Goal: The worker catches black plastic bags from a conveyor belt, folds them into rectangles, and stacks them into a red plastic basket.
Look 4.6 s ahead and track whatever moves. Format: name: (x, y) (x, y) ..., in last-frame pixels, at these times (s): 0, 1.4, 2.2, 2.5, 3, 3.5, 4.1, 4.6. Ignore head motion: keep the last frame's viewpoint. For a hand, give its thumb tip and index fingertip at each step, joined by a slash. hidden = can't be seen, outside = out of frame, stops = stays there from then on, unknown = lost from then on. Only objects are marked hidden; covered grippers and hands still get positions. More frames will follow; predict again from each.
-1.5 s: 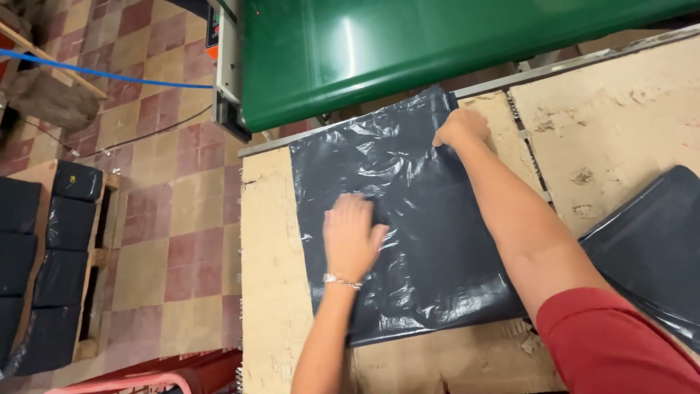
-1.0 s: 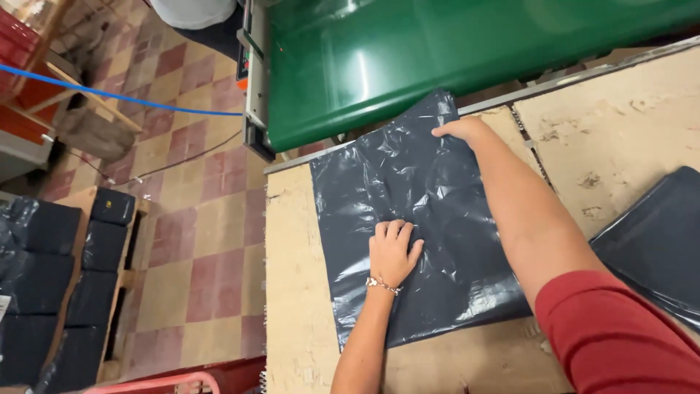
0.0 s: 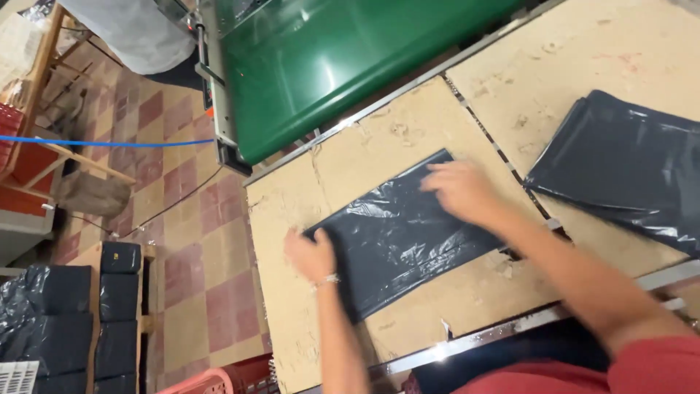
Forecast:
black plastic bag bundle: (402, 235) (448, 249) (641, 159) (640, 173) (489, 279) outside outside outside
black plastic bag bundle: (629, 166) (629, 166) (629, 166) (608, 180) (491, 233) outside outside hidden
left hand: (327, 229)/(304, 224) (401, 235)/(384, 235) (565, 135)/(542, 140) (593, 131)/(548, 133) (448, 311)/(434, 270) outside outside outside
right hand: (432, 188)/(428, 194) (478, 273)/(469, 280) outside outside unknown

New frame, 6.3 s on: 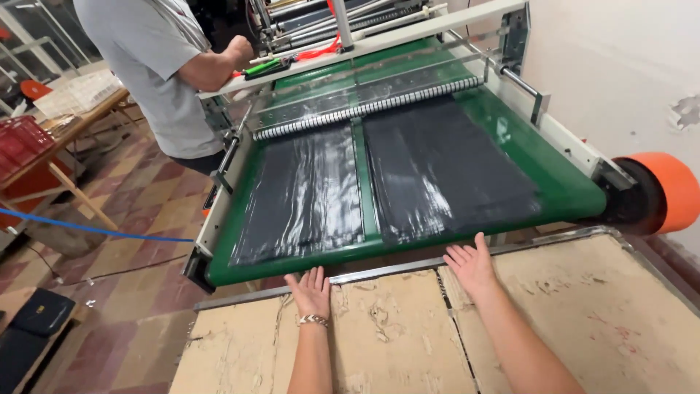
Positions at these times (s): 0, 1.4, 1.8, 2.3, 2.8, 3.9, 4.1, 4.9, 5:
black plastic bag bundle: (304, 195) outside outside outside outside outside outside outside outside
left hand: (285, 277)/(306, 273) outside outside outside outside outside outside outside outside
right hand: (480, 232)/(465, 246) outside outside outside (360, 345)/(363, 306) outside outside outside outside

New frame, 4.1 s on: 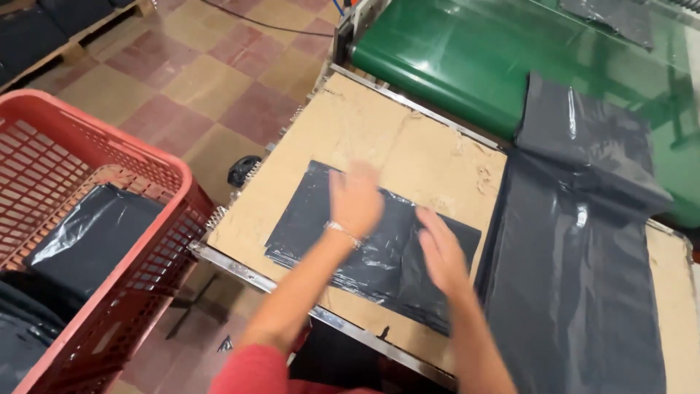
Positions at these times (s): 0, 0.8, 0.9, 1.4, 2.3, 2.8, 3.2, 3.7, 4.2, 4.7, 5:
black plastic bag bundle: (377, 243) (368, 267) (370, 287) (401, 286) (325, 236) stops
black plastic bag bundle: (580, 241) (580, 241) (580, 241) (580, 241) (674, 340) outside outside outside outside (606, 287) (627, 278)
left hand: (373, 196)/(371, 173) (322, 307)/(314, 302) (349, 304)/(332, 299) (368, 237)/(357, 241) (491, 345)/(510, 342) (493, 365)/(490, 365) (474, 369)/(472, 370) (503, 363)/(530, 343) outside (506, 199)/(487, 191) (506, 216)/(502, 187)
right hand: (419, 240)/(416, 219) (321, 312)/(328, 283) (330, 333)/(329, 310) (421, 344)/(403, 324) outside outside outside outside outside (618, 268)/(622, 277) (629, 261)/(647, 272)

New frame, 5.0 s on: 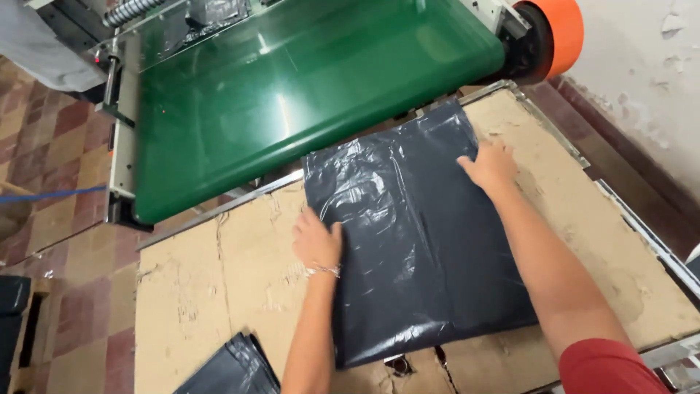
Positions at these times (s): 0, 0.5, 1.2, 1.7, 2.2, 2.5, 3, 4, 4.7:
black plastic bag bundle: (232, 372) (232, 372) (232, 372) (232, 372) (232, 372) (232, 372) (232, 372) outside outside
black plastic bag bundle: (416, 235) (414, 228) (428, 272) (435, 290) (457, 322) (481, 302) (467, 322) outside outside
left hand: (345, 225)/(316, 211) (430, 241)/(409, 213) (317, 232)/(323, 233) (397, 292)/(367, 259) (446, 359)/(431, 351) (411, 270)/(407, 276) (407, 333)/(400, 329) (235, 370)/(228, 350) unknown
right hand: (459, 163)/(483, 153) (436, 150)/(453, 135) (518, 254)/(505, 261) (426, 255)/(437, 220) outside/(429, 378) (524, 352)/(500, 344) (540, 329)/(530, 309) outside outside

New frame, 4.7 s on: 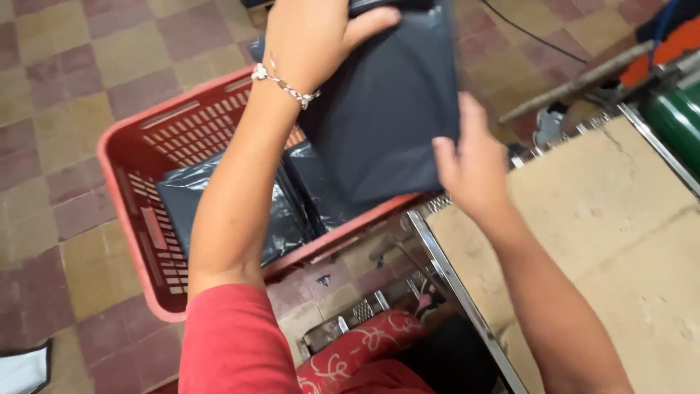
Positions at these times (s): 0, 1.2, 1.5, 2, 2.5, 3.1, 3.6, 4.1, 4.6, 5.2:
black plastic bag bundle: (372, 109) (338, 184) hidden hidden hidden hidden hidden hidden hidden hidden
black plastic bag bundle: (377, 104) (340, 178) (346, 173) hidden hidden hidden hidden hidden hidden hidden
right hand: (443, 145)/(462, 95) (474, 231)/(455, 220) (606, 380)/(589, 359) outside outside outside outside outside outside outside

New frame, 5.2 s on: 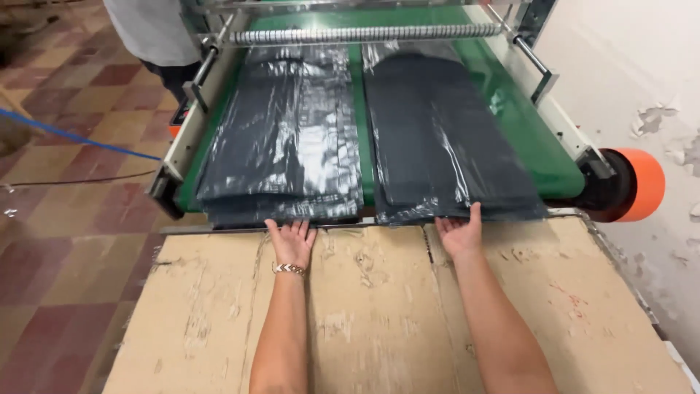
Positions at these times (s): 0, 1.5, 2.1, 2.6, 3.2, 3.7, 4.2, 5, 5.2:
black plastic bag bundle: (284, 137) (249, 305) stops
black plastic bag bundle: (443, 137) hidden outside (541, 393) outside outside outside outside outside

